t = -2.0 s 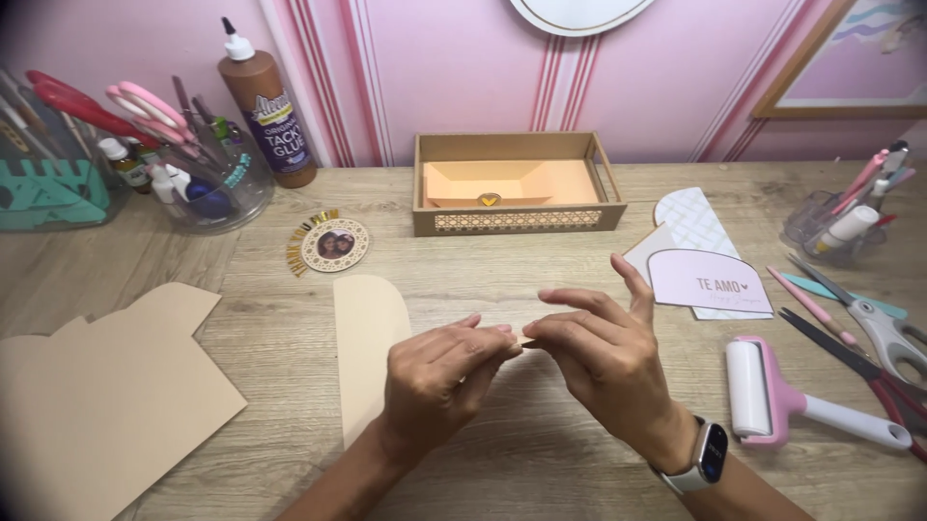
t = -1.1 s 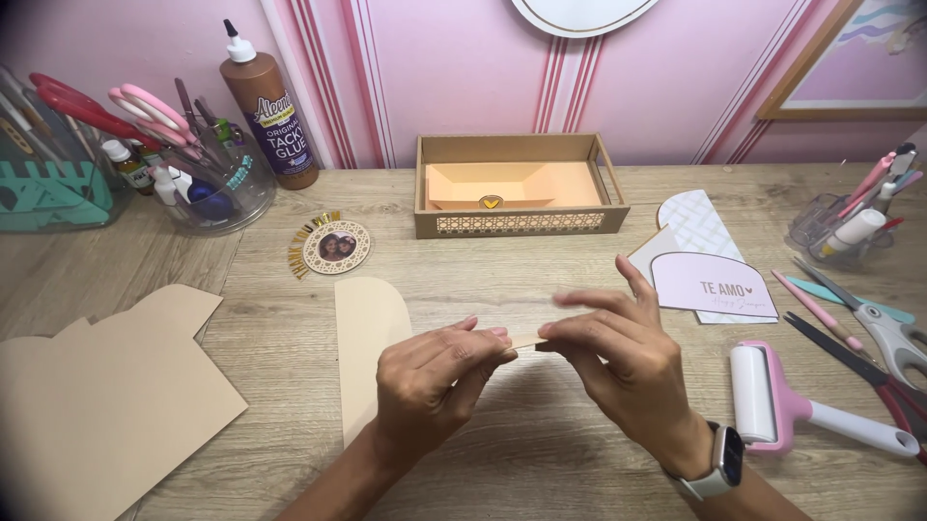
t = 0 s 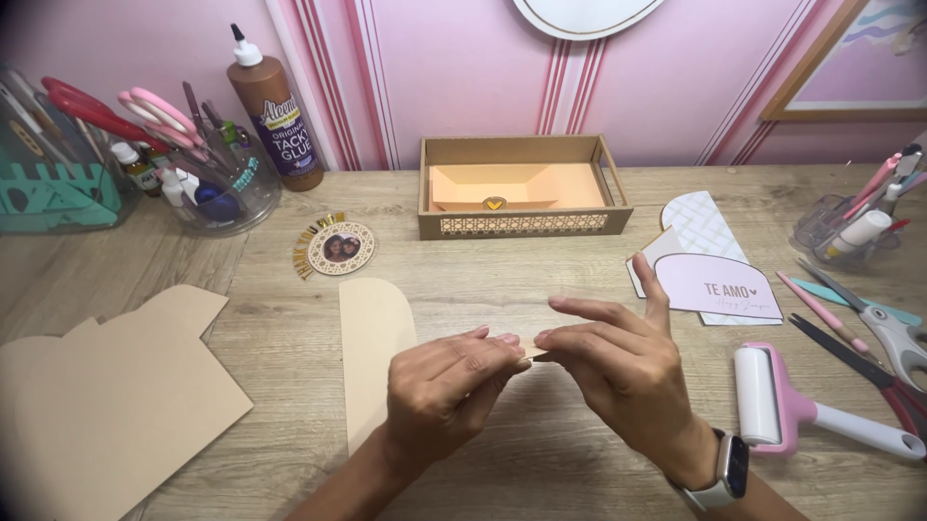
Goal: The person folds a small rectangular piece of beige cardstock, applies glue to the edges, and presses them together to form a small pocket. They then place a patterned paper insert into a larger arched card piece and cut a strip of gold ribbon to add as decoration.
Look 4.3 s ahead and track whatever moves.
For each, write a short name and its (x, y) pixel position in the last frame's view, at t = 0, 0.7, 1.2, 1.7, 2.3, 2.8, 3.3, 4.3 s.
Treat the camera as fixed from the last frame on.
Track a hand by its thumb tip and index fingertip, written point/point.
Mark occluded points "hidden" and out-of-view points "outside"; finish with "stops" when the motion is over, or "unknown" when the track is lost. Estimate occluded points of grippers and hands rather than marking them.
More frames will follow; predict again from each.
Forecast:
small folded beige cardstock pocket: (530, 352) (534, 346) (533, 356) (524, 345) (525, 338) (528, 356) (525, 348) (509, 355)
left hand: (516, 362)/(524, 361) (516, 357)/(520, 348) (522, 357)/(526, 358) (508, 347)/(508, 346) (506, 347)/(507, 348) (520, 362)/(523, 361) (513, 352)/(511, 351) (528, 375)/(497, 305)
right hand: (545, 346)/(543, 350) (547, 342)/(544, 336) (543, 349)/(540, 349) (553, 338)/(549, 336) (552, 338)/(551, 334) (547, 347)/(538, 354) (547, 343)/(545, 342) (519, 375)/(522, 317)

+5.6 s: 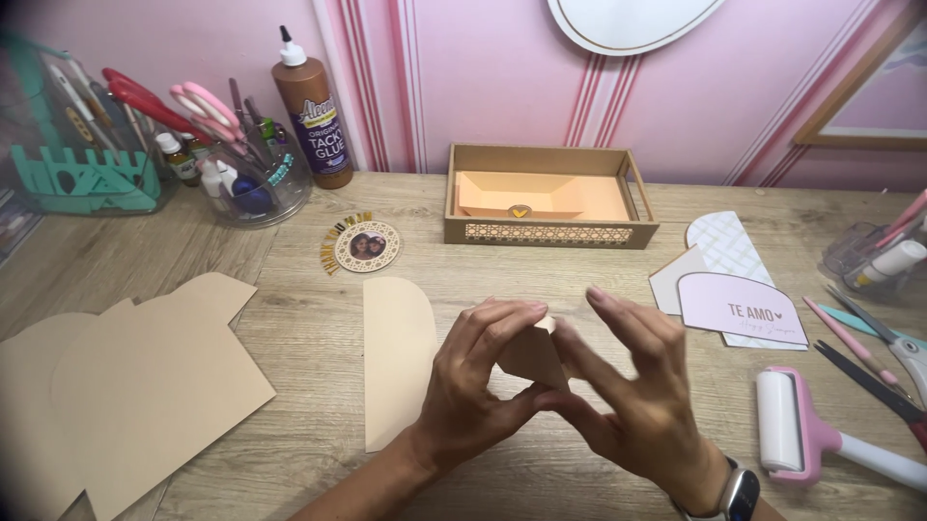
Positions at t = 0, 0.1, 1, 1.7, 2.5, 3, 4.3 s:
small folded beige cardstock pocket: (533, 356) (533, 355) (543, 362) (537, 346) (552, 356) (543, 353) (539, 355)
small white glue bottle with yellow tip: (891, 262) (891, 262) (891, 262) (891, 262) (905, 265) (640, 340) (592, 333)
left hand: (566, 382)/(538, 310) (570, 387)/(536, 311) (557, 373)/(548, 325) (551, 372)/(531, 308) (558, 379)/(550, 329) (549, 370)/(540, 330) (547, 367)/(537, 326)
right hand: (543, 397)/(562, 330) (544, 392)/(553, 328) (578, 442)/(556, 356) (595, 423)/(563, 373) (895, 238)/(921, 228) (643, 356)/(658, 324) (594, 343)/(613, 321)

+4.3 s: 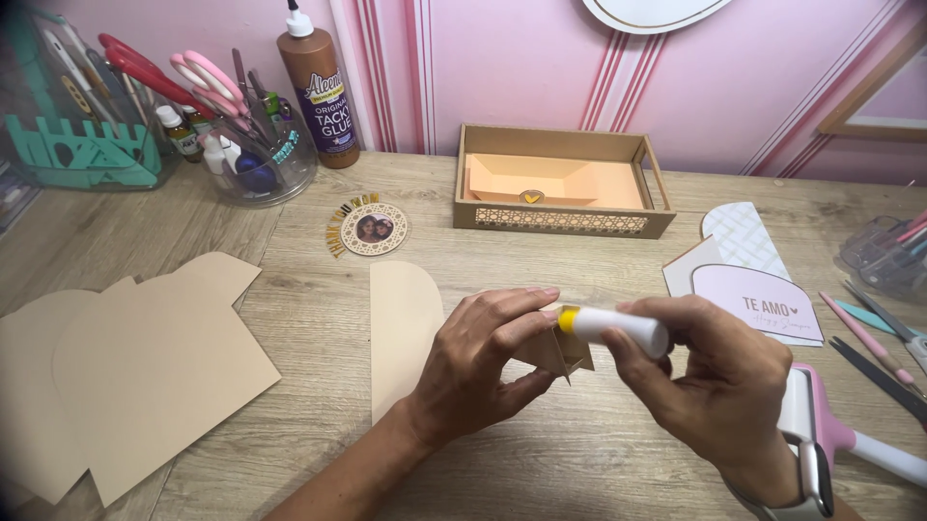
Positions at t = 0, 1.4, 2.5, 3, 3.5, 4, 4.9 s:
small folded beige cardstock pocket: (550, 347) (546, 340) (549, 338) (545, 332) (546, 333) (546, 331) (531, 330)
small white glue bottle with yellow tip: (614, 329) (621, 374) (633, 282) (621, 286) (623, 288) (699, 357) (584, 311)
left hand: (558, 359)/(551, 317) (560, 364)/(546, 315) (563, 359)/(547, 302) (558, 349)/(557, 331) (557, 349)/(550, 323) (536, 350)/(549, 311) (543, 339)/(566, 318)
right hand: (609, 336)/(630, 315) (608, 379)/(632, 356) (568, 386)/(642, 278) (568, 374)/(630, 278) (572, 368)/(633, 278) (692, 353)/(737, 338) (580, 314)/(597, 297)

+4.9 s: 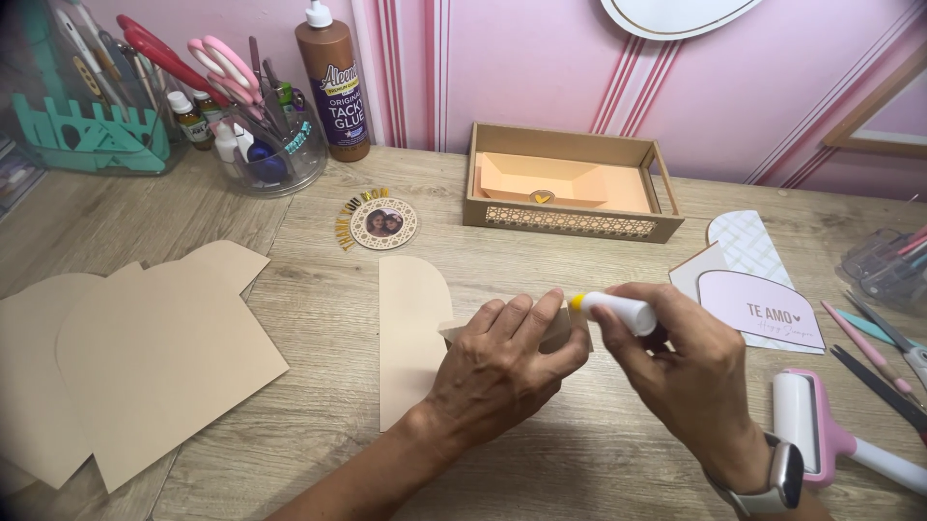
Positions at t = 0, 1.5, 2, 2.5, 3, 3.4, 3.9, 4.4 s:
small folded beige cardstock pocket: (547, 330) (552, 329) (549, 326) (552, 326) (555, 328) (562, 332) (565, 332) (561, 315)
small white glue bottle with yellow tip: (614, 311) (630, 319) (633, 352) (628, 320) (647, 315) outside outside (922, 268)
left hand: (560, 339)/(583, 319) (572, 344)/(580, 325) (560, 349)/(573, 325) (568, 349)/(577, 322) (569, 351)/(579, 327) (563, 360)/(578, 329) (584, 359)/(571, 330) (578, 350)/(556, 300)
right hand: (597, 316)/(614, 300) (604, 330)/(617, 312) (605, 355)/(619, 343) (598, 332)/(610, 312) (613, 321)/(628, 308) outside (804, 269)/(842, 250) (592, 339)/(602, 322)

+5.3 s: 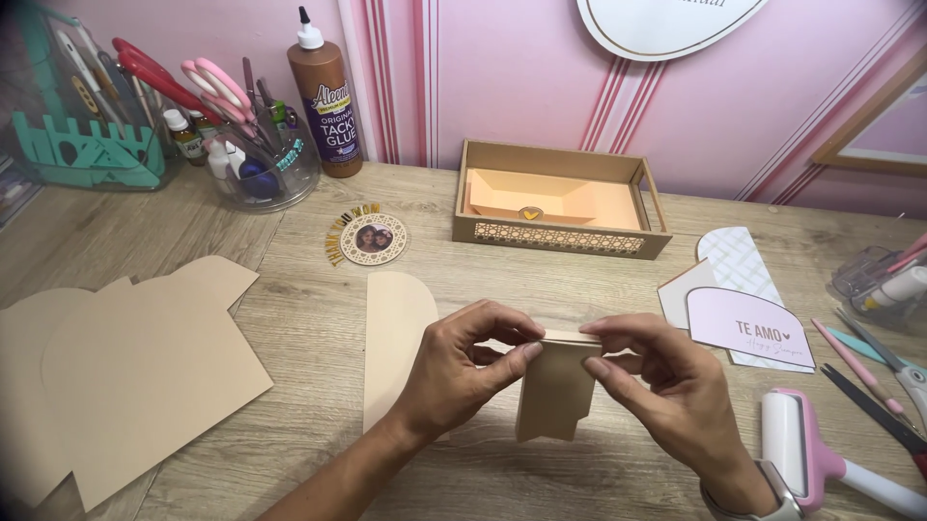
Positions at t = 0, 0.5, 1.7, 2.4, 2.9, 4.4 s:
small folded beige cardstock pocket: (556, 385) (555, 388) (555, 412) (552, 413) (549, 406) (550, 341)
left hand: (536, 349)/(538, 336) (540, 356)/(544, 339) (545, 362)/(546, 345) (540, 357)/(544, 345) (541, 357)/(544, 342) (510, 374)/(519, 357)
right hand: (592, 367)/(597, 333) (592, 371)/(587, 346) (590, 368)/(577, 350) (580, 362)/(569, 350) (581, 365)/(567, 343) (551, 374)/(548, 338)

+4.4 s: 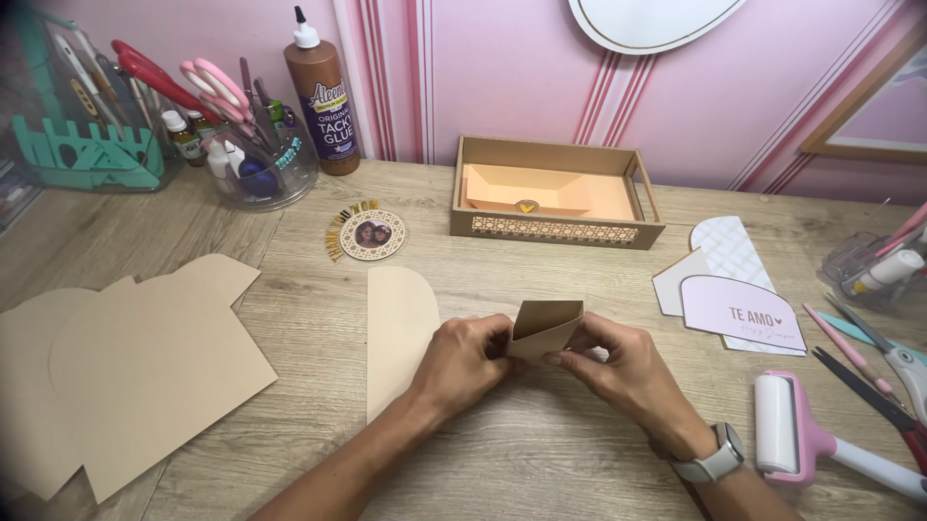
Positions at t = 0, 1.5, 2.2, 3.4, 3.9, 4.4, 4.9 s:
small folded beige cardstock pocket: (546, 331) (545, 335) (543, 333) (574, 308) (575, 299) stops
left hand: (508, 364)/(516, 348) (511, 366)/(517, 339) (512, 367)/(517, 340) (542, 345)/(544, 319) (553, 357)/(535, 305) (551, 356)/(547, 320) (538, 357)/(545, 311)
right hand: (548, 363)/(544, 328) (552, 361)/(549, 337) (548, 365)/(543, 337) (576, 341)/(561, 312) (580, 339)/(581, 312) (581, 342)/(580, 317) (589, 339)/(592, 315)

